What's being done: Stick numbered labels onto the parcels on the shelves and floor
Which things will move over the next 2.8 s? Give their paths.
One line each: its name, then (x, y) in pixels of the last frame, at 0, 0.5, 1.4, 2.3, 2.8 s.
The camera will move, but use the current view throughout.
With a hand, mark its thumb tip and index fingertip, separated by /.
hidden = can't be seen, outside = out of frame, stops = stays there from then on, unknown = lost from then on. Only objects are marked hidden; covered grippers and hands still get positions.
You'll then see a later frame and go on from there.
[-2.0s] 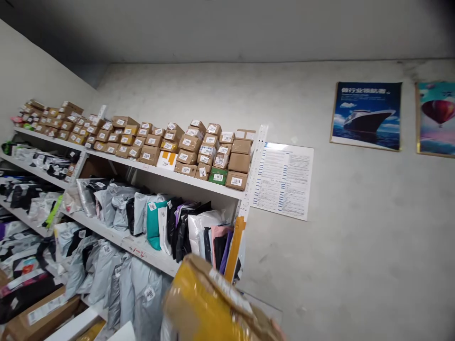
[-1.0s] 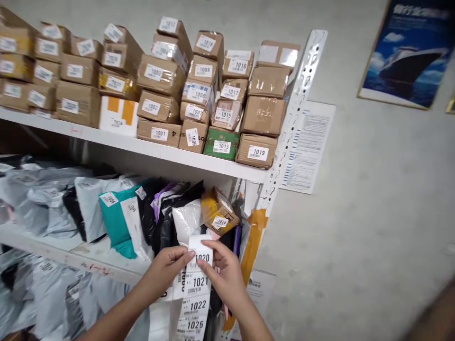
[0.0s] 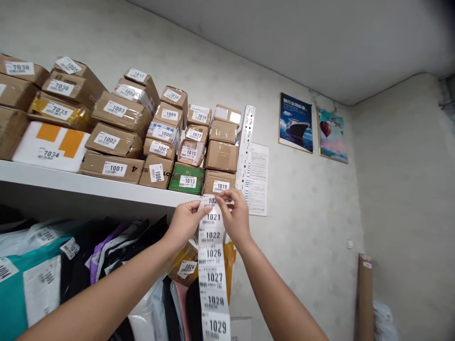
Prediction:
strip of numbered labels: (213, 270) (209, 234) (198, 233) (207, 221) (204, 217)
label 1020: hidden (213, 158) (224, 156) stops
label 1021: hidden hidden hidden (213, 158) (224, 134)
left hand: (215, 205)/(211, 208) (219, 167)/(211, 172) (222, 170)/(216, 175) (213, 156)/(208, 165) (212, 162)/(210, 164)
right hand: (218, 196)/(218, 198) (218, 153)/(218, 153) (221, 169)/(221, 167) (218, 156)/(217, 158) (229, 133)/(229, 125)

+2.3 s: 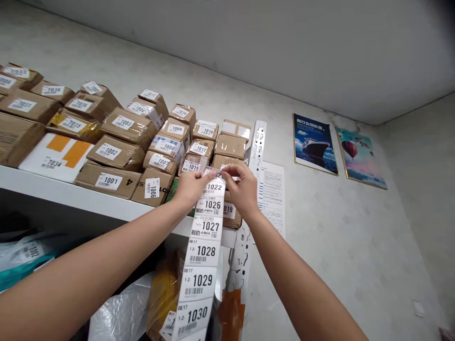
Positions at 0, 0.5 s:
label 1021: (216, 173) (232, 149)
right hand: (222, 172)/(221, 173) (237, 147)/(238, 140)

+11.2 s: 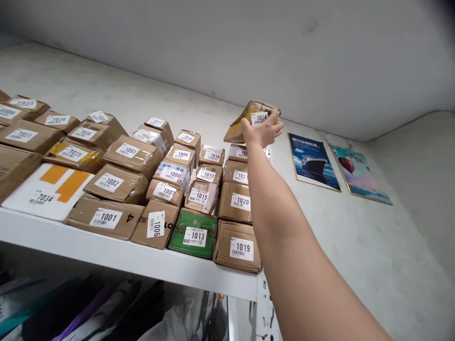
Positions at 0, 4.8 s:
right hand: (245, 123)/(271, 113) outside

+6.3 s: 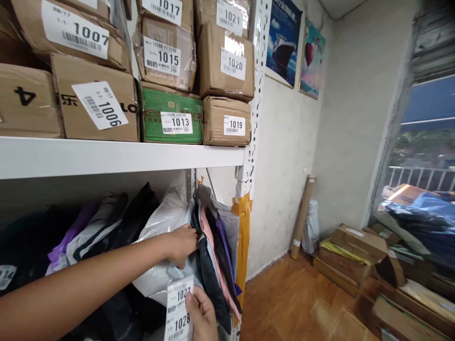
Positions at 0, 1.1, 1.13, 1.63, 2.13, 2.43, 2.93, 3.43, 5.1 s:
strip of numbered labels: (179, 310) (178, 307) (175, 309) (182, 310) (190, 310) (195, 310) (195, 318) (205, 311) (188, 338)
pale blue plastic mailer: (191, 265) (191, 273) (191, 274) (190, 283) (188, 288) (182, 280) stops
dark gray plastic mailer: (208, 279) (208, 279) (208, 279) (208, 279) (209, 282) (196, 259) (195, 264) (195, 260) (205, 279)
left hand: (181, 268)/(191, 254) (185, 264)/(186, 267) (185, 263)/(185, 267) (183, 262)/(187, 253) (190, 262)/(187, 267) (190, 249)/(209, 253) (181, 273)/(203, 265) (193, 262)/(194, 259) (197, 250)/(208, 256)
right hand: (190, 294)/(182, 290) (187, 285)/(175, 291) (186, 289)/(175, 293) unknown

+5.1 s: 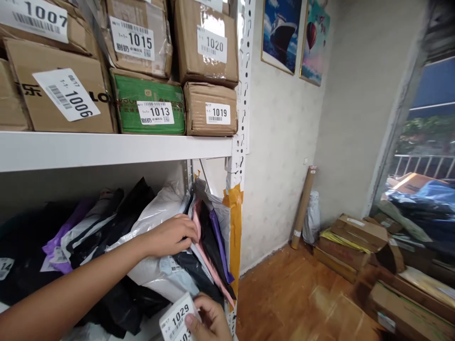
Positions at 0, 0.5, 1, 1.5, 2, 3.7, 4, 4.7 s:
strip of numbered labels: (179, 320) (191, 311) (183, 291) (182, 254) (186, 299) (211, 277) (211, 275) (211, 269)
dark gray plastic mailer: (193, 267) (186, 256) (186, 256) (186, 256) (186, 256) (186, 256) (186, 256) hidden
pink plastic mailer: (203, 244) (209, 243) (203, 237) (204, 239) (205, 242) (194, 239) (189, 241) (186, 228)
black plastic mailer: (211, 242) (211, 242) (211, 242) (211, 242) (211, 242) (206, 237) (200, 229) (198, 231)
left hand: (189, 241)/(200, 246) (204, 224)/(206, 223) (186, 239)/(197, 239) unknown
right hand: (188, 317)/(187, 320) (195, 291)/(201, 297) (193, 247)/(189, 254) (182, 246)/(195, 253) (193, 298)/(193, 298) (222, 275)/(216, 281) unknown

